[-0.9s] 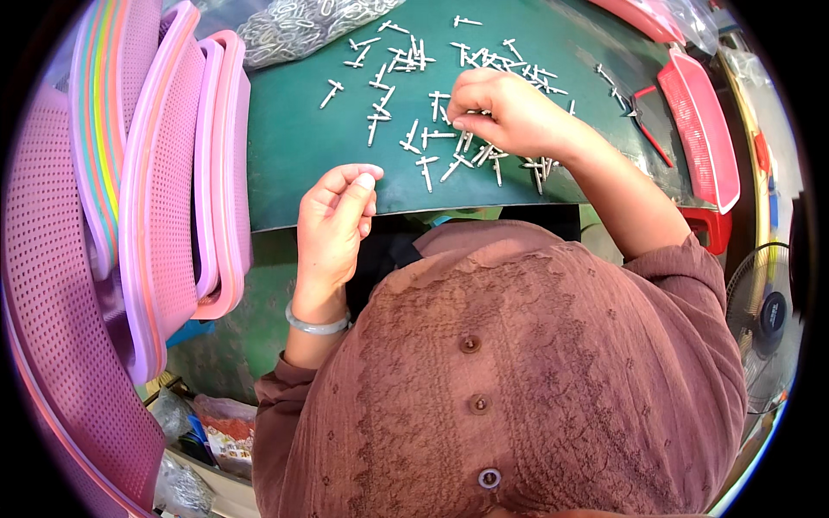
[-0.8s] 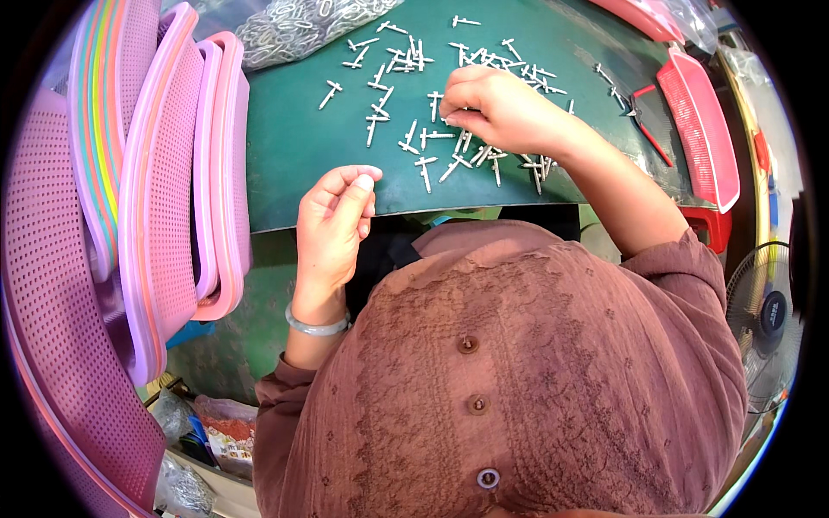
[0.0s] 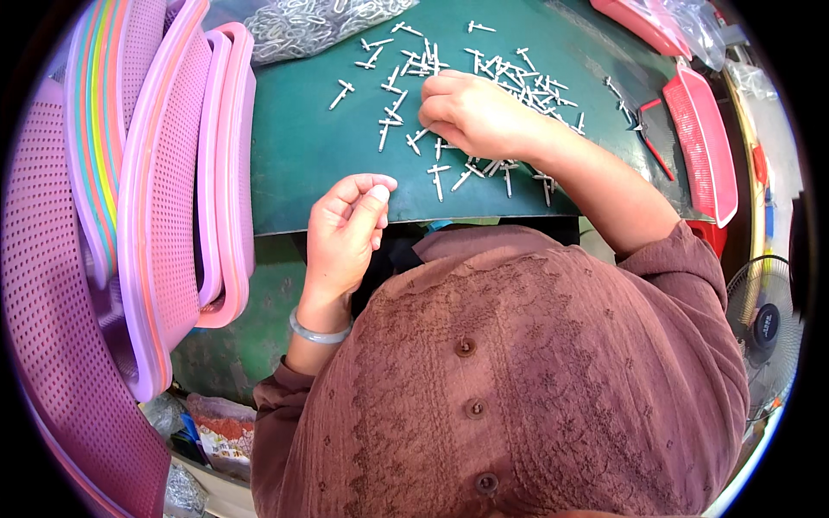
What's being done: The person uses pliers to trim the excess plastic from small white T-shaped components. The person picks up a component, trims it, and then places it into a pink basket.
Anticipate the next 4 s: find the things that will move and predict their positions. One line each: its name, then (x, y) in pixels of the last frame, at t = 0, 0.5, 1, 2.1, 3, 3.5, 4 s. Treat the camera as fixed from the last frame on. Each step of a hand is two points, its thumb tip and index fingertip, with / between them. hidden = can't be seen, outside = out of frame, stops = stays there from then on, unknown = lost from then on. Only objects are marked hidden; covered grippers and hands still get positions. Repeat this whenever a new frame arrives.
small white T-shaped component: (417, 139) (421, 130) (403, 112) (408, 151) (395, 156) (339, 194) (344, 201)
small white T-shaped component: (398, 104) (398, 104) (398, 104) (398, 104) (398, 104) (398, 104) (407, 121)
left hand: (380, 189)/(394, 184) (384, 190)/(395, 186) (380, 176)/(391, 171) (390, 148)/(396, 146) (349, 128)/(400, 106) (328, 176)/(338, 147) (329, 178)/(345, 154)
right hand: (438, 126)/(435, 123) (451, 126)/(443, 120) (423, 121)/(421, 120) (418, 167)/(414, 167) (616, 101)/(619, 95) (477, 100)/(471, 90) (423, 115)/(422, 107)

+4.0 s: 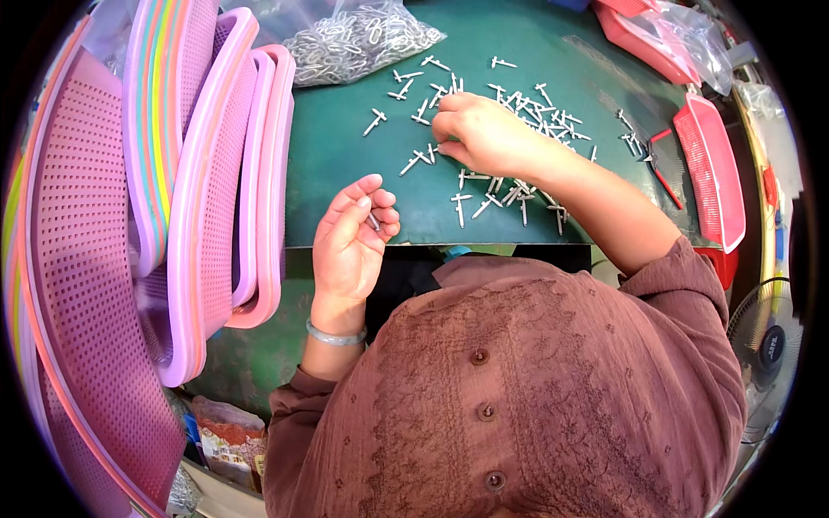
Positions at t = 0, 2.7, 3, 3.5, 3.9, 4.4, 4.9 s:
small white T-shaped component: (373, 221) (387, 216) (385, 215) (383, 213) (396, 217) hidden hidden
small white T-shaped component: (412, 162) (412, 162) (412, 162) (401, 173) (411, 177) (416, 166) (428, 177)
left hand: (360, 199)/(376, 179) (378, 192)/(392, 174) (377, 191)/(390, 172) (380, 180)/(396, 176) (399, 182)/(413, 189) (407, 182)/(418, 185) (379, 189)/(390, 179)
right hand: (448, 146)/(447, 138) (466, 151)/(463, 144) (442, 158)/(435, 144) (424, 168)/(421, 158) (432, 166)/(427, 157) (435, 161)/(431, 157) (434, 148)/(428, 142)

